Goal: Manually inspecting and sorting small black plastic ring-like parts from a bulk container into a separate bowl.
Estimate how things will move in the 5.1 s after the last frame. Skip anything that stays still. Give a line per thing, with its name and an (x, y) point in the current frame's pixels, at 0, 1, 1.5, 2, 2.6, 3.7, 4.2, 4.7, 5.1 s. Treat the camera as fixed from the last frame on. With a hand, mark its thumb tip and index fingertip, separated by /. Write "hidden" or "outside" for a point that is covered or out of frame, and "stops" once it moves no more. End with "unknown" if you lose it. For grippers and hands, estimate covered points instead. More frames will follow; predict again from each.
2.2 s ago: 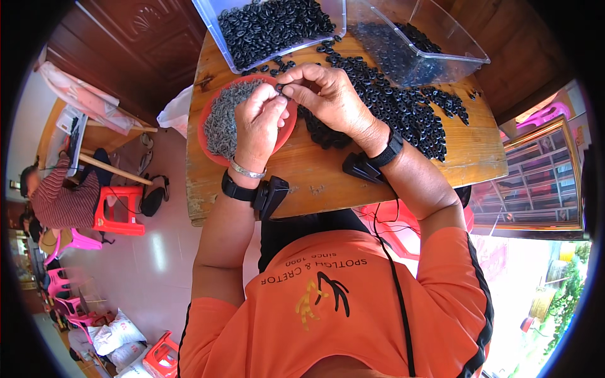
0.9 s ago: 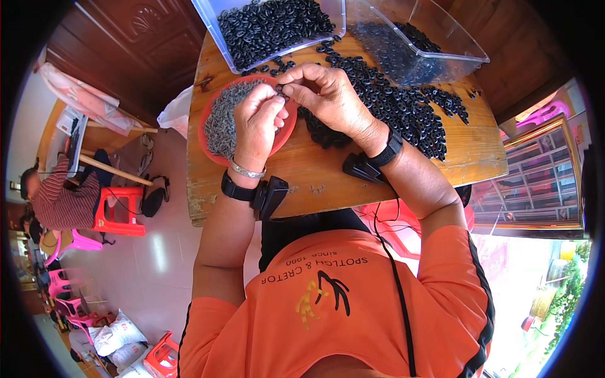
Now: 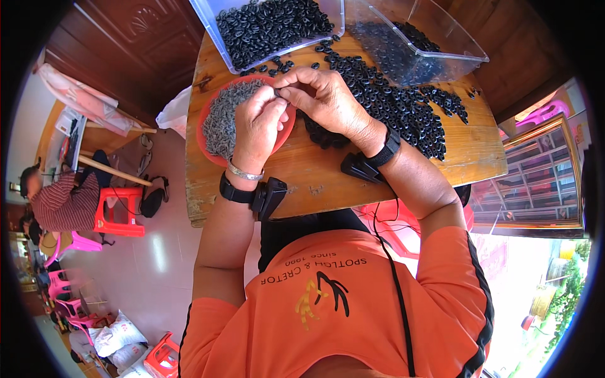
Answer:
small black oval plastic part: (277, 92) hidden hidden hidden hidden (286, 77) (283, 83) stops
right hand: (284, 92)/(278, 86) (284, 93)/(278, 87) (283, 93)/(277, 86) (284, 92)/(278, 86) (284, 92)/(278, 86) (289, 83)/(284, 73) (290, 84)/(285, 78) (289, 89)/(283, 83) (288, 89)/(281, 82)

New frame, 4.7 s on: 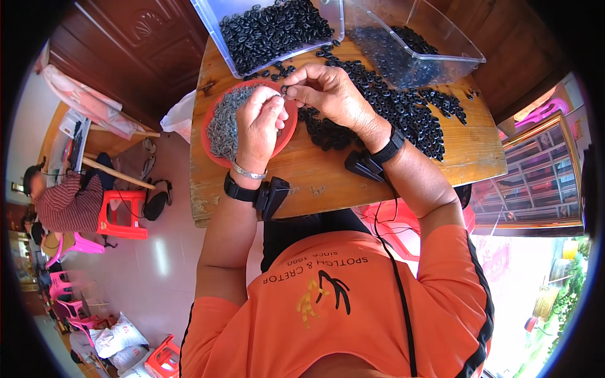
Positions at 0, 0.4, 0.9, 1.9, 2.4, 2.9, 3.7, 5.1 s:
small black oval plastic part: (285, 90) (285, 90) (285, 87) (283, 94) (286, 98) (288, 102) hidden (285, 97)
right hand: (291, 93)/(285, 87) (290, 93)/(284, 86) (292, 90)/(286, 82) (289, 95)/(289, 90) (287, 107)/(286, 88) (289, 113)/(280, 94) (289, 111)/(283, 94) (285, 108)/(277, 94)

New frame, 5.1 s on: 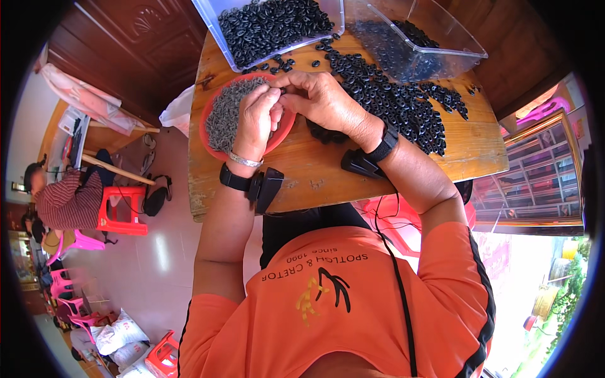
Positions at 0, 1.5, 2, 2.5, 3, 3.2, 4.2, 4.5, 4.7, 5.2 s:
right hand: (283, 102)/(275, 87) (282, 94)/(275, 82) (290, 85)/(281, 81) (291, 88)/(282, 83) (294, 81)/(290, 76) (293, 81)/(290, 77) (293, 93)/(282, 82) (290, 103)/(277, 90) (292, 99)/(281, 84) (292, 83)/(283, 78)

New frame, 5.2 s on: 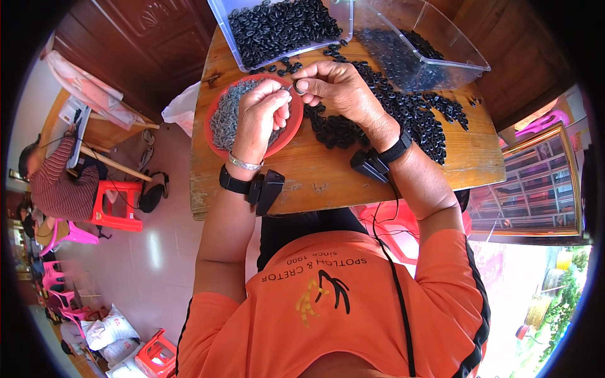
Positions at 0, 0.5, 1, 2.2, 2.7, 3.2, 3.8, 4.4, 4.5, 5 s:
left hand: (285, 91)/(286, 105) (291, 95)/(292, 106) (293, 98)/(295, 108) (293, 99)/(292, 110) (294, 98)/(295, 108) (294, 101)/(295, 111) (295, 97)/(294, 102) (297, 97)/(296, 79) (298, 95)/(299, 78) (299, 95)/(304, 80)
right hand: (301, 86)/(293, 81) (301, 92)/(292, 84) (304, 90)/(296, 84) (299, 90)/(292, 86) (302, 90)/(294, 83) (301, 93)/(293, 88) (303, 88)/(294, 86) (306, 84)/(295, 77) (306, 84)/(293, 68) (306, 85)/(292, 62)

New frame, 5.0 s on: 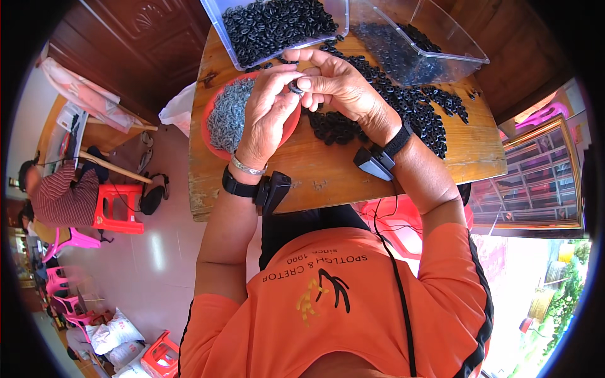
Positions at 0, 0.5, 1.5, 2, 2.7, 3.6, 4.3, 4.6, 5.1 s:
small black oval plastic part: (296, 86) (292, 87) (286, 88) (284, 96) (282, 91) (289, 92) (287, 89) (289, 91) (284, 89)
left hand: (295, 91)/(300, 76) (292, 91)/(298, 77) (286, 89)/(290, 83) (277, 86)/(283, 84) (275, 83)/(281, 85) (280, 85)/(282, 80) (279, 85)/(281, 82) (279, 86)/(281, 81) (276, 86)/(279, 85)
right hand: (303, 82)/(287, 59) (302, 82)/(282, 64) (297, 83)/(276, 66) (289, 90)/(272, 70) (288, 94)/(281, 77) (291, 100)/(285, 78) (294, 99)/(286, 82) stops

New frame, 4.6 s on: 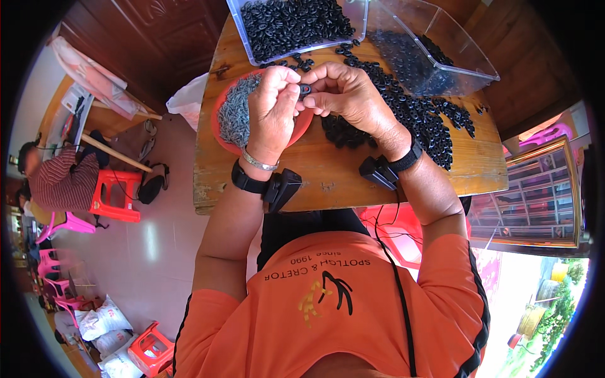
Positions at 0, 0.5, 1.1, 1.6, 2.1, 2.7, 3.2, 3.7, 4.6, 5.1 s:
small black oval plastic part: (304, 91) (300, 88) (300, 89) (301, 93) (299, 87) (311, 82) (299, 94) (436, 6) hidden hidden
left hand: (296, 84)/(297, 79) (293, 84)/(295, 84) (290, 83)/(294, 80) (290, 86)/(294, 82) (290, 83)/(291, 79) (308, 88)/(307, 87) (297, 103)/(294, 102) (216, 150)/(206, 139) (233, 148)/(222, 137) (231, 146)/(222, 138)
right hand: (307, 101)/(301, 84) (304, 99)/(301, 83) (303, 102)/(301, 81) (305, 103)/(301, 83) (305, 93)/(299, 79) (317, 89)/(313, 79) (306, 101)/(301, 93) (444, 24)/(446, 13) unknown

